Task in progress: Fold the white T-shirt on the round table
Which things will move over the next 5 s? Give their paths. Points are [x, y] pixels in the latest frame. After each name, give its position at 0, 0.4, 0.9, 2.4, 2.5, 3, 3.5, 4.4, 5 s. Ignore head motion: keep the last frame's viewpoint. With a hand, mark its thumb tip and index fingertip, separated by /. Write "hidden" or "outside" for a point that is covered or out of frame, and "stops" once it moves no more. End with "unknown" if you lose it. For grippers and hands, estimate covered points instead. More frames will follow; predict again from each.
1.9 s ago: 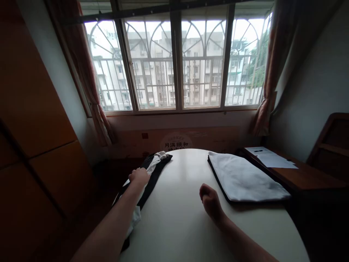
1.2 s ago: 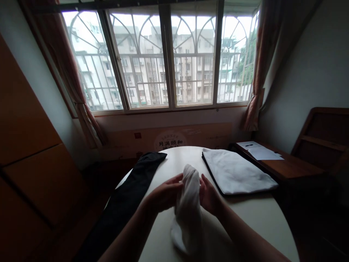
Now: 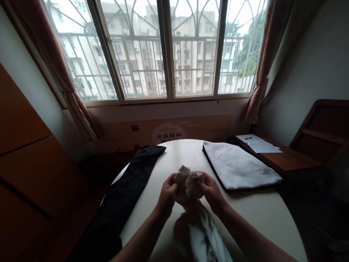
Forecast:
white T-shirt: [196, 217] [192, 216] [197, 224] [190, 214] [191, 220] [191, 223] [192, 222] stops
left hand: [180, 187]/[183, 178] [170, 177]/[167, 170] [196, 194]/[191, 181] unknown
right hand: [195, 179]/[194, 174] [202, 171]/[199, 172] [191, 187]/[190, 177] [215, 165]/[214, 171] [202, 173]/[205, 181] [194, 186]/[193, 191] [195, 186]/[191, 186] [206, 171]/[206, 183] [205, 175]/[204, 166]

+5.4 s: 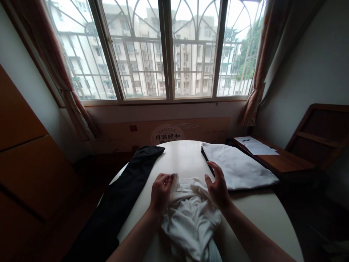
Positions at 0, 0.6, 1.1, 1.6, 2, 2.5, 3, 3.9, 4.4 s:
left hand: [173, 176]/[175, 180] [172, 177]/[173, 177] [165, 175]/[170, 173] [169, 177]/[170, 173] [171, 180]/[172, 174] [170, 181]/[172, 174] [170, 181]/[172, 174] [172, 182]/[174, 176] [175, 188]/[175, 185]
right hand: [208, 175]/[208, 163] [202, 179]/[200, 167] [198, 185]/[196, 170] [205, 185]/[197, 169] [205, 189]/[197, 173] [202, 185]/[195, 167] [203, 188]/[192, 169] [205, 188]/[194, 170] [201, 188]/[199, 177]

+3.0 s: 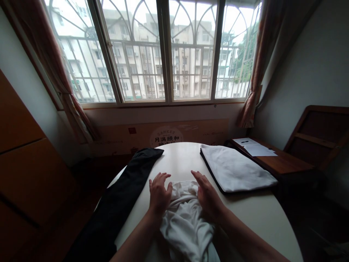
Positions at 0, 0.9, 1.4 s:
left hand: [169, 183]/[171, 176] [171, 185]/[173, 178] [174, 190]/[174, 188]
right hand: [203, 190]/[191, 171] [205, 190]/[193, 172] [200, 191]/[198, 179]

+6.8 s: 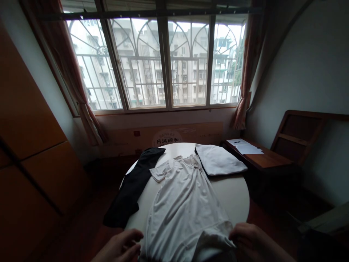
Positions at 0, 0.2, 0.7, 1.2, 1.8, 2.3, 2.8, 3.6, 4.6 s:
white T-shirt: [185, 205] [186, 204] [183, 197] [183, 191] [180, 179] [179, 177] [180, 175] [178, 186] [181, 187]
right hand: [234, 242]/[229, 243] [223, 208]/[217, 206] [197, 158]/[197, 154] [197, 155]/[197, 156] [208, 147]/[209, 146] [208, 145]/[209, 143] [208, 177]/[204, 174] [220, 213]/[212, 208] [239, 219]/[236, 222]

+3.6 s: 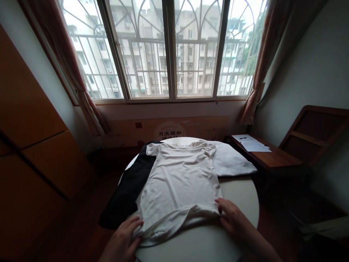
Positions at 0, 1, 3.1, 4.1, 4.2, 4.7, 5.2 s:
white T-shirt: [180, 186] [183, 191] [184, 197] [182, 184] stops
left hand: [138, 236]/[144, 225] [134, 224]/[133, 227] [144, 230]/[146, 229] [151, 151]/[148, 150] [150, 151]/[148, 150] [145, 146]/[143, 143] [140, 152]/[139, 149]
right hand: [225, 220]/[216, 213] [248, 232]/[245, 236] [250, 239]/[238, 227] [206, 149]/[204, 147] [204, 150]/[203, 149] [212, 147]/[215, 148] [225, 153]/[225, 151]

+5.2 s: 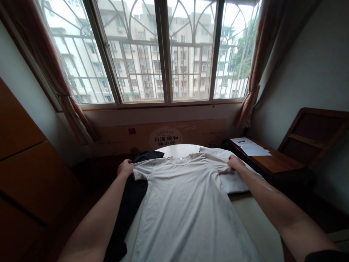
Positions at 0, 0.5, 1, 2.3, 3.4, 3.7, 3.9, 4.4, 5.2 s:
white T-shirt: [184, 204] [183, 204] [183, 204] [183, 204] [183, 204] [183, 204] [183, 204] [193, 227] [197, 238]
left hand: [132, 166]/[131, 162] [154, 165]/[156, 161] [168, 165]/[168, 159] [173, 164]/[170, 158] [157, 173]/[160, 170] outside/[126, 258] outside outside outside
right hand: [229, 163]/[229, 160] [208, 158]/[207, 151] [200, 160]/[199, 152] [187, 161]/[191, 155] [232, 194]/[225, 184] [286, 261]/[280, 261] outside outside outside

